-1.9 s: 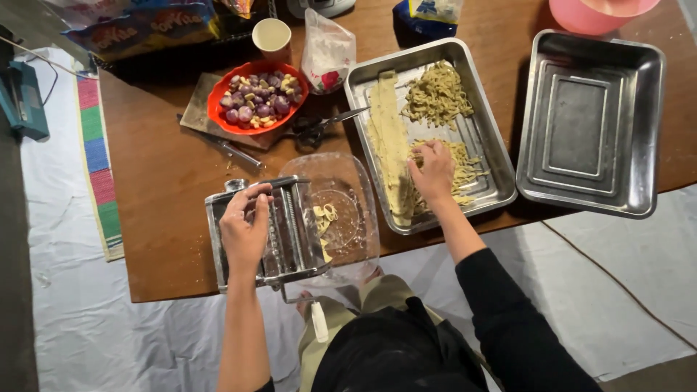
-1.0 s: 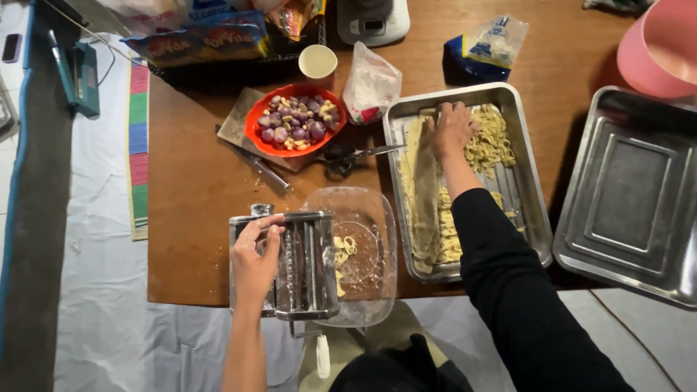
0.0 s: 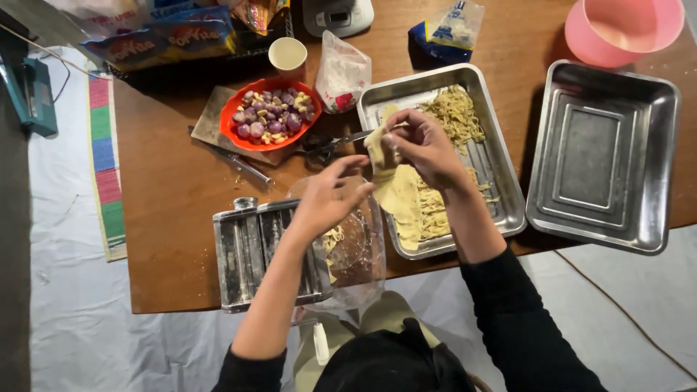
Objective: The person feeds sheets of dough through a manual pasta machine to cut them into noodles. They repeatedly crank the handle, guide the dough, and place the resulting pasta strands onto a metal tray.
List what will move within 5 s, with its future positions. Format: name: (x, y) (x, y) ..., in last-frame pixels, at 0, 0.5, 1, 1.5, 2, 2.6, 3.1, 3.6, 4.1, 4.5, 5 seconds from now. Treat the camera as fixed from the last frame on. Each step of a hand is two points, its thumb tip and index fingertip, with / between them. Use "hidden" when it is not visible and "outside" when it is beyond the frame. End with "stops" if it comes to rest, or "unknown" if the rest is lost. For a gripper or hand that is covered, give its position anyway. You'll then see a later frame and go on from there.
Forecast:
long yellow dough sheet: (392, 180) (352, 185) (241, 193) (179, 234) (177, 245) (176, 256) (170, 261) (178, 260) (206, 250) (211, 245) (166, 281)
metal crank handle with white grip: (319, 335) (319, 335) (319, 335) (319, 335) (319, 335) (323, 324) (234, 360) (228, 378) (262, 386) (358, 337) (259, 332)
left hand: (372, 188)/(365, 162) (347, 173)/(366, 166) (182, 193)/(203, 143) (153, 220)/(158, 166) (154, 234)/(176, 195) (159, 248)/(168, 201) (151, 257)/(155, 208) (158, 253)/(162, 201) (192, 243)/(196, 193) (197, 241)/(200, 191) (137, 271)/(156, 222)
right hand: (381, 134)/(384, 123) (361, 189)/(354, 171) (305, 241)/(305, 241) (297, 249)/(291, 235) (316, 335)/(316, 331) (315, 330)/(327, 318) (223, 361)/(227, 362) (215, 380)/(216, 380) outside (342, 340)/(346, 339) (246, 333)/(247, 336)

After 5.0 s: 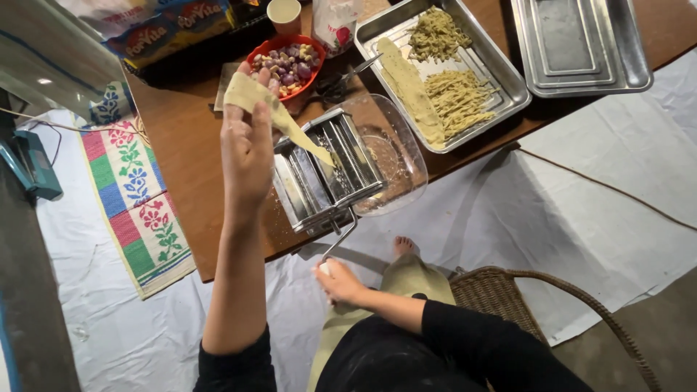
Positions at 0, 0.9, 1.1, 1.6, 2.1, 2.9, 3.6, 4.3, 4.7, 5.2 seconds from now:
long yellow dough sheet: (278, 114) (260, 163) (258, 162) (258, 164) (262, 166) (269, 174) (275, 173) (279, 148) (288, 149) (293, 165)
metal crank handle with white grip: (326, 266) (423, 216) (407, 222) (323, 271) (408, 229) (325, 273) (409, 234) (326, 269) (343, 264) (409, 223)
left hand: (259, 96)/(257, 68) (209, 159)/(204, 137) (208, 162)/(199, 142) (207, 168)/(194, 151) (210, 166)/(201, 153) (216, 180)/(217, 174) (220, 177)/(222, 179) (247, 147)/(247, 142) (266, 147)/(265, 143) (265, 167)/(264, 165)
right hand: (315, 269)/(316, 273) (412, 222)/(408, 224) (396, 227)/(395, 226) (308, 279)/(309, 277) (396, 239)/(390, 244) (314, 283)/(314, 280) (397, 247)/(391, 249) (315, 278)/(315, 275) (331, 276)/(326, 272) (399, 230)/(399, 227)

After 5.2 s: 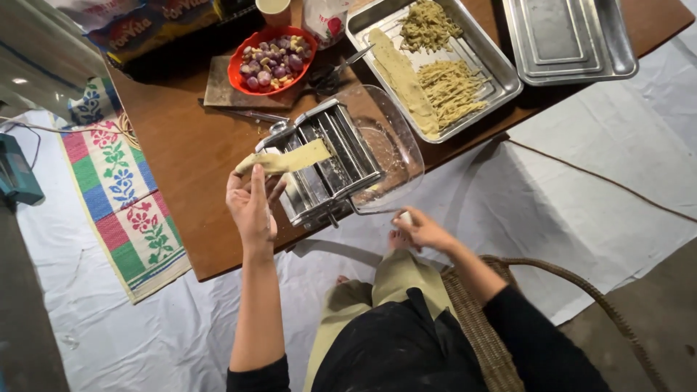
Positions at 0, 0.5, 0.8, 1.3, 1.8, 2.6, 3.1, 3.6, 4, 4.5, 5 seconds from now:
long yellow dough sheet: (285, 161) (288, 169) (296, 170) (299, 166) (300, 163) (307, 161) (314, 157) (319, 156) (321, 159) (325, 150) hidden
metal crank handle with white grip: (403, 217) (321, 268) (349, 255) (418, 213) (321, 271) (419, 214) (322, 267) (410, 223) (397, 221) (330, 268) (426, 212)
left hand: (257, 164)/(255, 162) (258, 178)/(259, 180) (263, 180)/(267, 180) (268, 175)/(273, 176) (273, 175)/(274, 175) (288, 171)/(284, 169) (293, 171)/(294, 165) (279, 168)/(283, 163) (276, 169)/(279, 164) stops
right hand: (393, 224)/(393, 221) (311, 281)/(308, 273) (336, 271)/(330, 265) (406, 222)/(404, 219) (314, 287)/(310, 276) (405, 221)/(402, 219) (311, 282)/(309, 276) (396, 237)/(391, 236) (387, 233)/(389, 226) (319, 278)/(315, 276) (414, 217)/(410, 217)

